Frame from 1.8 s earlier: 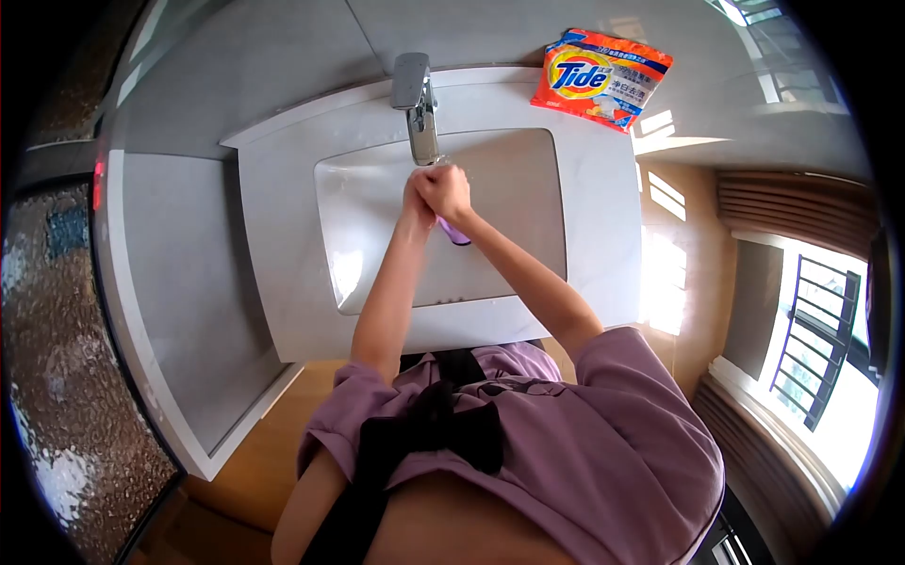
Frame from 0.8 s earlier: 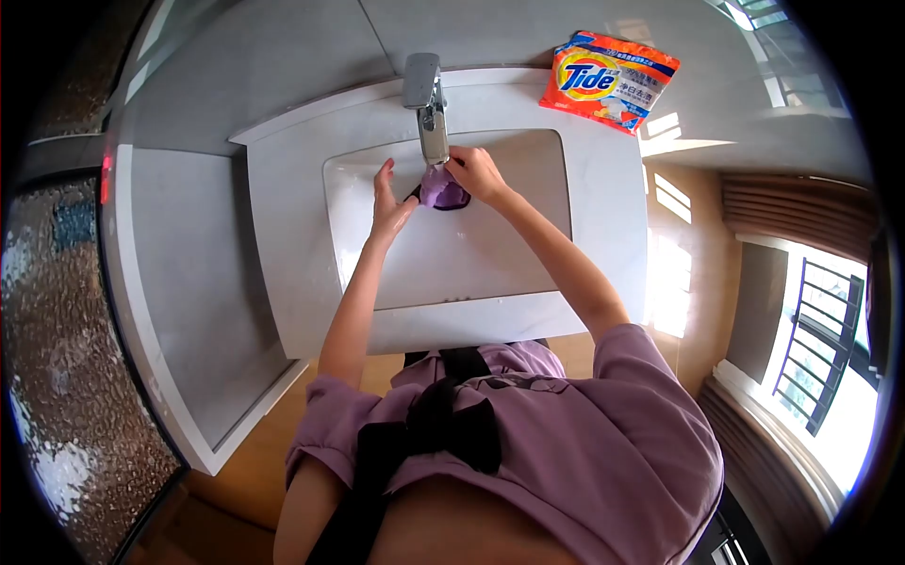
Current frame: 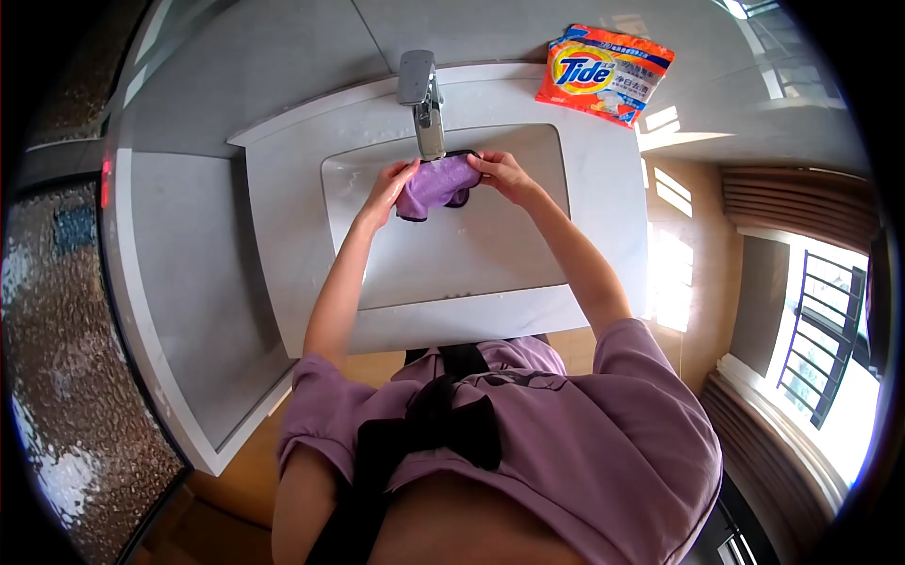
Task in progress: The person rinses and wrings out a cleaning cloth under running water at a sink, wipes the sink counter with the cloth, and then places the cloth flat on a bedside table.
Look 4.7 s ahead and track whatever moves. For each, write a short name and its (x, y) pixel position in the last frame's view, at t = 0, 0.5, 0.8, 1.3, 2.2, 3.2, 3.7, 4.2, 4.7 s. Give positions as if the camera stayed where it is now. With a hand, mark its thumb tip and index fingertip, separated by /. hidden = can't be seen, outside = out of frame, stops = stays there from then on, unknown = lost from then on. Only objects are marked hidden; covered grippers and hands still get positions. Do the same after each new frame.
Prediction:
purple and dark gray cleaning cloth: (437, 185) (443, 199) (448, 199) (440, 189) (442, 197) (449, 186) (435, 193) (455, 213) (446, 208)
left hand: (419, 164)/(423, 173) (433, 157)/(445, 162) (442, 160)/(458, 162) (430, 153)/(448, 157) (426, 163)/(446, 161) (425, 146)/(446, 150) (417, 173)/(431, 177) (434, 176)/(457, 181) (431, 172)/(445, 173)
right hand: (469, 156)/(470, 163) (430, 165)/(436, 173) (432, 161)/(440, 167) (433, 144)/(435, 147) (436, 155)/(440, 159) (481, 150)/(443, 167) (452, 144)/(450, 156) (447, 166)/(448, 170) (438, 171)/(440, 174)

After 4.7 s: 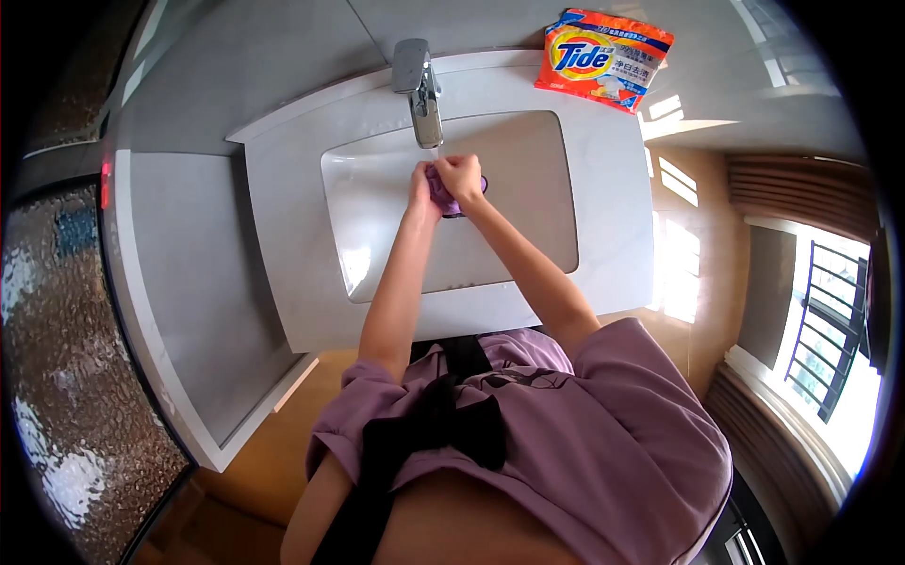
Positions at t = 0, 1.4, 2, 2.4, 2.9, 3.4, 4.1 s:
purple and dark gray cleaning cloth: (447, 196) (457, 177) (467, 163) (450, 166) (449, 164) (439, 174) (440, 168)
left hand: (431, 160)/(445, 161) (434, 176)/(415, 169) (433, 142)/(445, 145) (428, 132)/(434, 132) (420, 155)/(430, 150) (415, 173)/(410, 158) (423, 144)/(422, 148)
right hand: (438, 159)/(440, 162) (480, 169)/(490, 166) (493, 143)/(492, 146) (447, 143)/(449, 145) (443, 173)/(442, 164) (442, 159)/(430, 149) (453, 143)/(452, 134)

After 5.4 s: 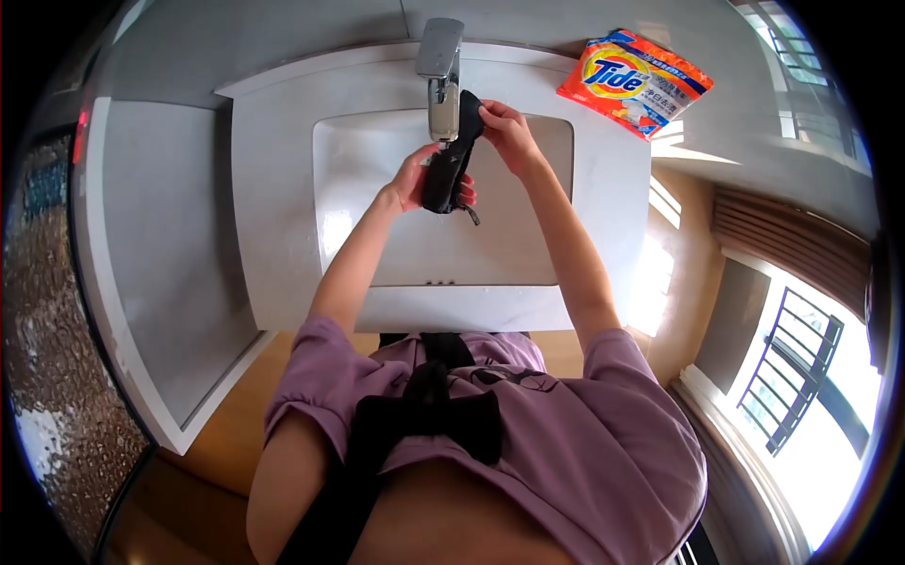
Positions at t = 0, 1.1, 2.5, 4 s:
purple and dark gray cleaning cloth: (451, 160) (436, 180) (440, 163) (440, 156)
left hand: (449, 152)/(469, 185) (452, 177)/(455, 177) (458, 178)/(455, 189) (452, 176)/(447, 181)
right hand: (484, 107)/(471, 107) (431, 147)/(426, 148) (441, 116)/(408, 130) (442, 120)/(440, 121)

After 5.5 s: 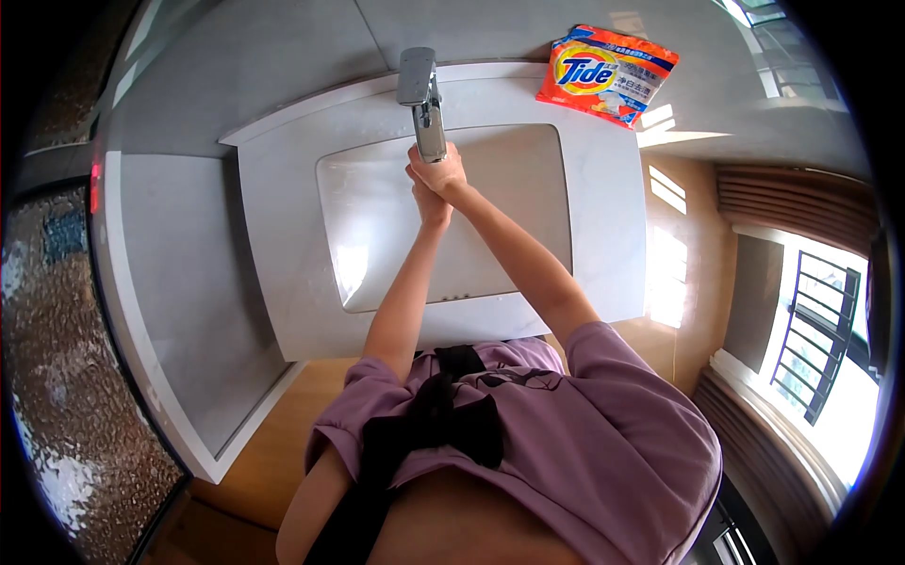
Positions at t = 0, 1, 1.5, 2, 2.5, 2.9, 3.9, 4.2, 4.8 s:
purple and dark gray cleaning cloth: hidden hidden (448, 190) (437, 188) (436, 174) (430, 173) (434, 175) (435, 175) (446, 254)
left hand: (445, 171)/(442, 169) (451, 183)/(438, 178) (467, 181)/(463, 200) (457, 184)/(454, 189) (458, 167)/(433, 165) (451, 169)/(424, 164) (456, 175)/(445, 182) (457, 176)/(445, 183) (475, 245)/(469, 251)
right hand: (411, 157)/(417, 159) (429, 148)/(433, 145) (435, 135)/(413, 155) (411, 138)/(408, 146) (416, 154)/(425, 152) (417, 147)/(427, 148) (445, 113)/(409, 89) (442, 132)/(406, 105) (464, 226)/(444, 214)

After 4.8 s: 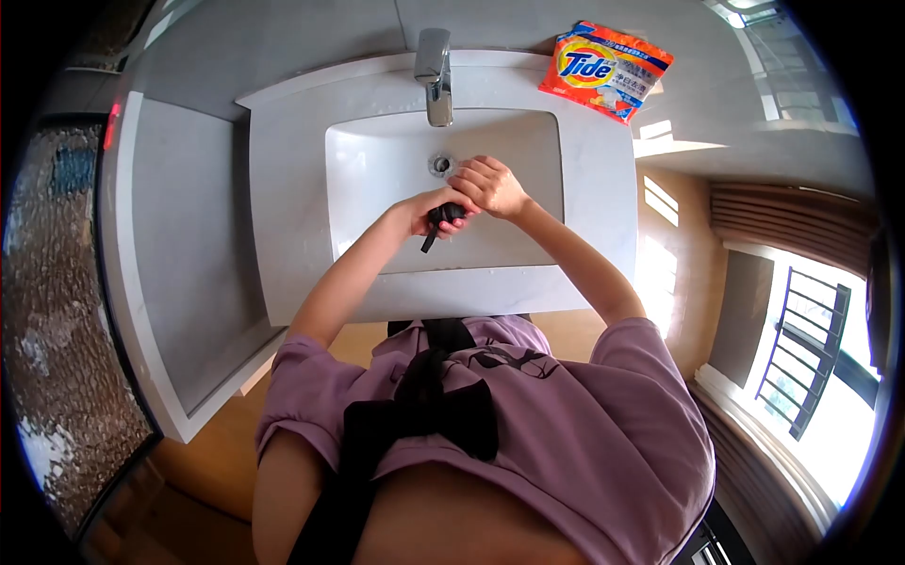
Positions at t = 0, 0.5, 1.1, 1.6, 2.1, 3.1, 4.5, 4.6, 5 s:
purple and dark gray cleaning cloth: (445, 215) (452, 212) (463, 214) (447, 191) (428, 196) (487, 196) (466, 210) (459, 232) (449, 167)
left hand: (474, 207)/(467, 213) (447, 210)/(434, 174) (456, 213)/(465, 186) (455, 207)/(438, 172) (423, 184)/(422, 182) (429, 177)/(461, 160) (355, 164)/(355, 145) (365, 201)/(365, 188) (361, 168)/(353, 157)
right hand: (465, 191)/(447, 176) (457, 207)/(458, 205) (470, 220)/(473, 214) (461, 198)/(458, 179) (437, 208)/(435, 177) (536, 167)/(522, 167) (578, 139)/(572, 137) (537, 173)/(538, 177) (558, 149)/(553, 145)

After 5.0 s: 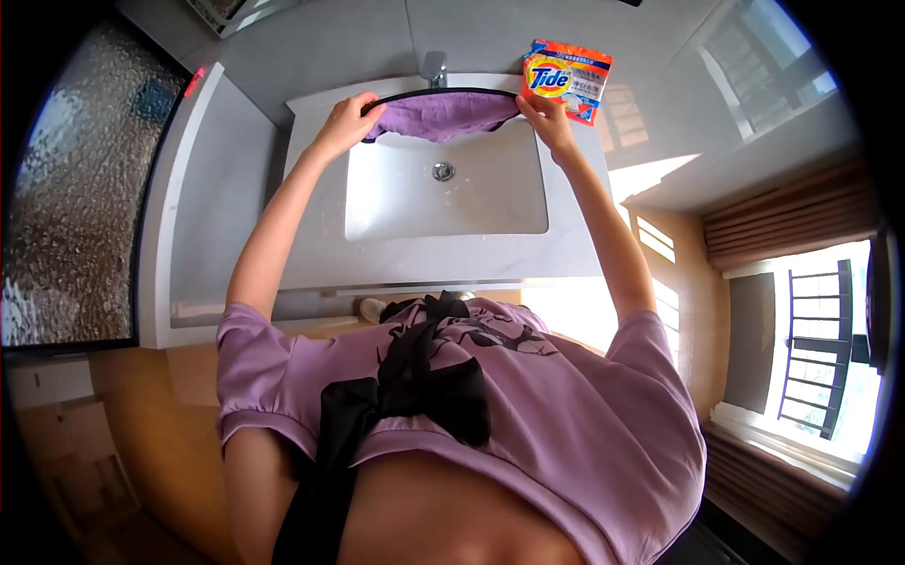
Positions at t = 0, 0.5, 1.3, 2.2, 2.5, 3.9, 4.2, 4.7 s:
purple and dark gray cleaning cloth: (443, 114) (460, 150) (469, 154) (469, 142) (467, 146) (478, 137) (450, 144) (451, 168)
left hand: (384, 106)/(379, 105) (443, 106)/(454, 112) (456, 132)/(449, 120) (484, 162)/(489, 162) (466, 118)/(477, 120) (465, 166)/(452, 165) (449, 125)/(459, 142) (449, 184)/(438, 183)
right hand: (517, 101)/(517, 106) (452, 147)/(461, 125) (490, 140)/(492, 125) (503, 105)/(491, 104) (476, 193)/(505, 140) (494, 137)/(467, 131) (466, 161)/(474, 126) (475, 167)/(479, 163)

